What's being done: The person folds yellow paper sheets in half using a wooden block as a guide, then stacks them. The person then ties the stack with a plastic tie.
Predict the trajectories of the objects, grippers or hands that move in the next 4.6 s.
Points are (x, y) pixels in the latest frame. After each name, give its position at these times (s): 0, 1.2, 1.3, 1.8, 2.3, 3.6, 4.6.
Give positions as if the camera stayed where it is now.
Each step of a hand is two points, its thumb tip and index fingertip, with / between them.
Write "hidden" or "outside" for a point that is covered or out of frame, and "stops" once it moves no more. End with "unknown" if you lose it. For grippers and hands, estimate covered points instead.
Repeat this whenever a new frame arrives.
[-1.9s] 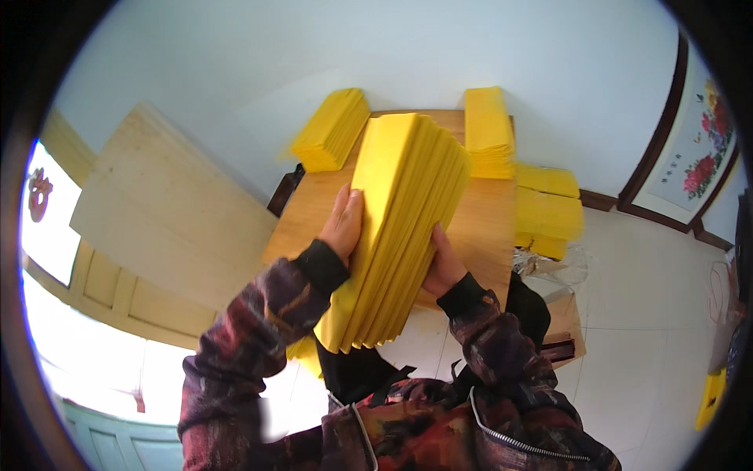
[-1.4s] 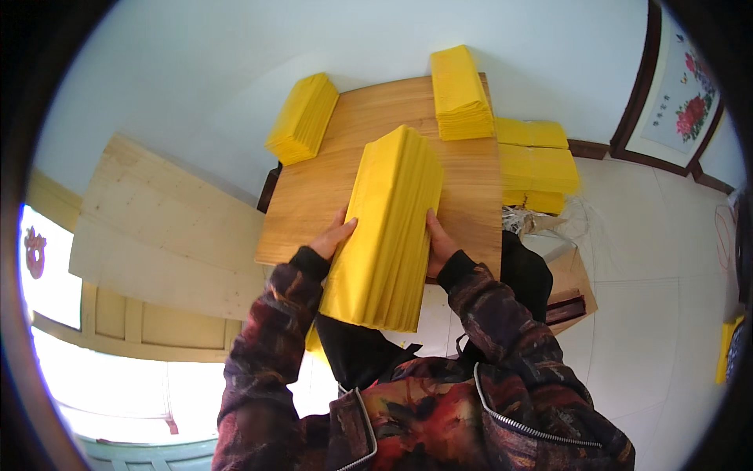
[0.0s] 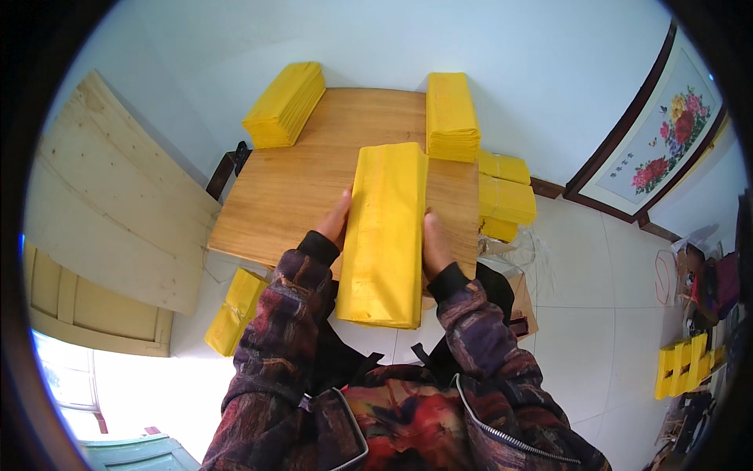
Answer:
stack of folded yellow paper: (385, 232) (381, 233) (380, 235) (384, 237) (384, 234) (399, 247) (413, 236)
left hand: (347, 191)/(370, 198) (348, 188)/(362, 190) (350, 203)/(362, 209) (352, 225)/(367, 230) (355, 217)/(369, 224) (353, 248)/(364, 239) (376, 196)/(385, 211)
right hand: (428, 217)/(418, 210) (438, 200)/(434, 190) (433, 211)/(433, 204) (427, 233)/(418, 222) (427, 225)/(410, 218) (398, 202)/(402, 175) (427, 192)/(433, 181)

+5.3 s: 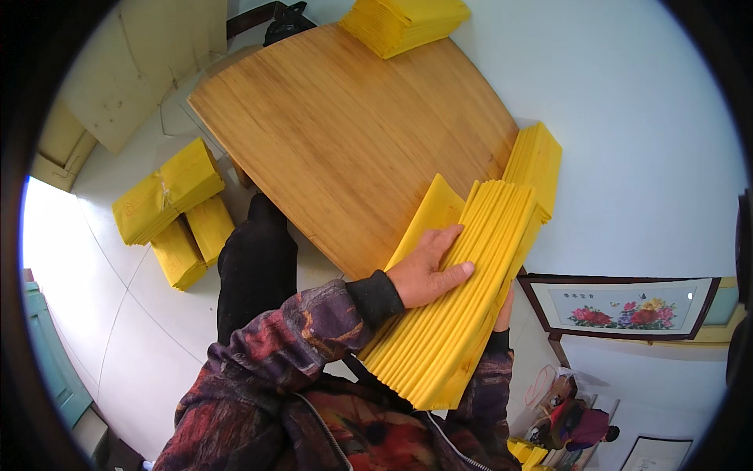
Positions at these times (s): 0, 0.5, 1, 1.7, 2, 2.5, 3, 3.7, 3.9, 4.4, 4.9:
stack of folded yellow paper: (459, 292) (450, 284) (449, 286) (441, 276) (424, 269) (419, 256) (427, 261) (446, 270) (449, 271) (437, 267) (427, 267)
left hand: (472, 267)/(456, 229) (445, 245)/(425, 222) (446, 259)/(431, 224) (436, 231)/(420, 210) (405, 201)/(406, 196) unknown
right hand: (514, 275)/(489, 259) (504, 270)/(477, 253) (505, 276)/(484, 257) (488, 261)/(467, 251) (478, 255)/(461, 241) (459, 245)/(453, 230) (455, 258)/(459, 229) (453, 274)/(473, 237) (451, 275)/(474, 240) (448, 274)/(467, 243) (453, 264)/(462, 244)

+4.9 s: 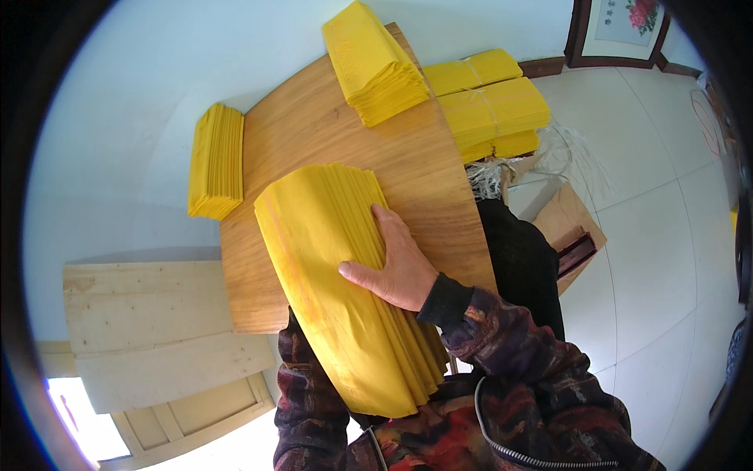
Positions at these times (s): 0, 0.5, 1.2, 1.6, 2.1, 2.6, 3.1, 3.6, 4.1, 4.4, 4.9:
stack of folded yellow paper: (344, 288) (353, 278) (365, 264) (365, 258) (360, 267) (354, 278) (356, 278) (361, 264) (363, 264) (358, 261) hidden
right hand: (345, 270)/(382, 208) (347, 245)/(375, 202) (354, 237)/(361, 210) (361, 235)/(370, 216) (353, 258)/(370, 208) (358, 322)/(350, 277) (517, 195)/(506, 193) (492, 201)/(490, 196) (491, 195)/(489, 193) (491, 200)/(490, 193) (506, 186)/(507, 184)

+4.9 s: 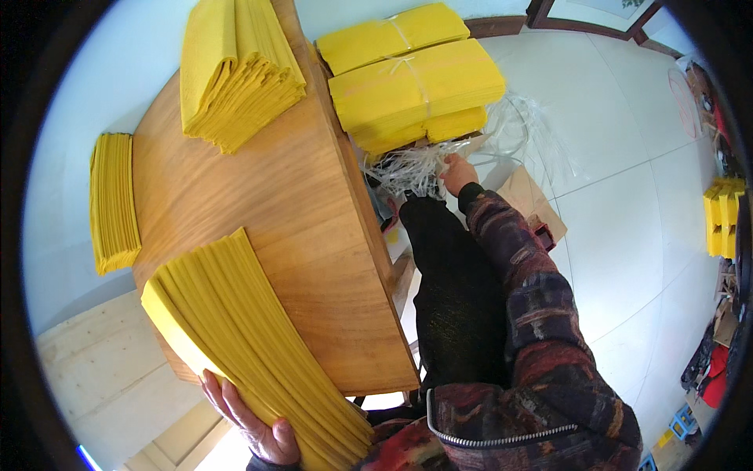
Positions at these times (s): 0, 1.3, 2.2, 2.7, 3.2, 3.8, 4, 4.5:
stack of folded yellow paper: hidden (250, 383) (250, 400) (254, 366) (249, 374) stops
clear plastic tie: (445, 162) (446, 226) outside (405, 426) (396, 405) (388, 384) (385, 377) (413, 375)
right hand: (445, 172)/(446, 169) (537, 209)/(527, 223) unknown

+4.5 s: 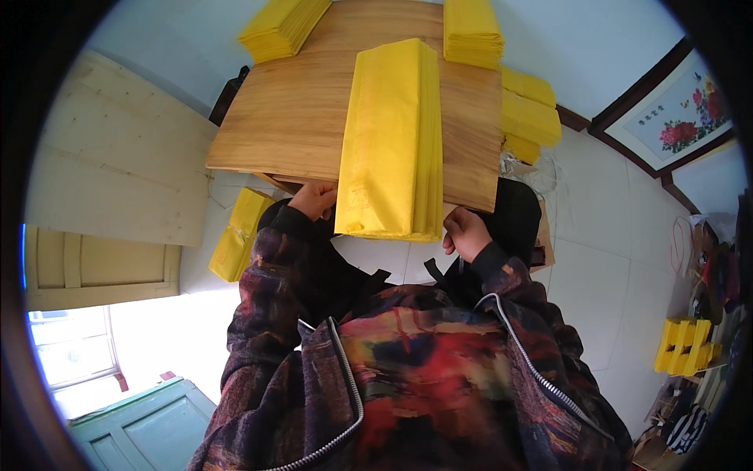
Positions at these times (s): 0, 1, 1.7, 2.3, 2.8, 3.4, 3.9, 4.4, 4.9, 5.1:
clear plastic tie: (453, 250) (304, 158) (381, 162) (436, 168) (438, 151) (453, 136) (443, 134) hidden hidden hidden
left hand: (342, 194)/(343, 202) (351, 168)/(353, 167) (335, 167)/(340, 169) (328, 148)/(334, 151) (334, 125)/(339, 127) (317, 122)/(318, 125) (340, 101)/(347, 103) (352, 99)/(358, 101) (366, 105)/(368, 107) (360, 100)/(367, 104)
right hand: (445, 220)/(445, 228) (439, 188)/(441, 184) (423, 189)/(422, 183) (461, 168)/(455, 158) (456, 148)/(457, 149) (464, 132)/(468, 142) (460, 115)/(459, 123) (414, 110)/(434, 124) (416, 117)/(431, 131) (428, 106)/(437, 122)

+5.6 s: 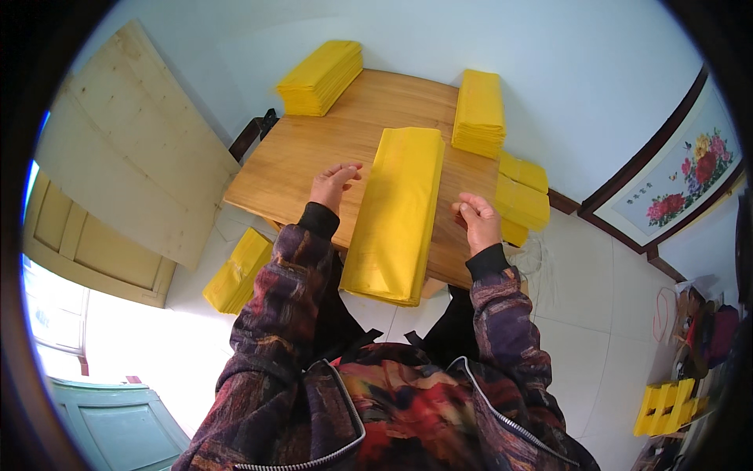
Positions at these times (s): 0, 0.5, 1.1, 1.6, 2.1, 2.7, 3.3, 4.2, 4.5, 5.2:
stack of folded yellow paper: (397, 214) (398, 216) (406, 218) (407, 223) (407, 222) (409, 223) (407, 223) (402, 217) stops
clear plastic tie: (452, 210) (440, 202) (465, 210) (419, 198) (409, 191) (393, 197) (424, 169) (404, 183) (417, 175) (418, 177)
left hand: (352, 168)/(357, 174) (394, 182)/(385, 189) (422, 214)/(401, 200) (423, 214)/(407, 200) (398, 193)/(403, 186) (335, 183)/(345, 190) (419, 171)/(422, 180) (396, 168)/(401, 172) (412, 181)/(416, 187) (413, 180)/(421, 184)
right hand: (462, 204)/(459, 196) (444, 198)/(448, 199) (479, 195)/(469, 205) (420, 193)/(425, 198) (417, 193)/(424, 197) (412, 195)/(424, 200) (410, 197)/(417, 199) (405, 188)/(413, 189) (410, 187)/(414, 190) (408, 187)/(405, 188)

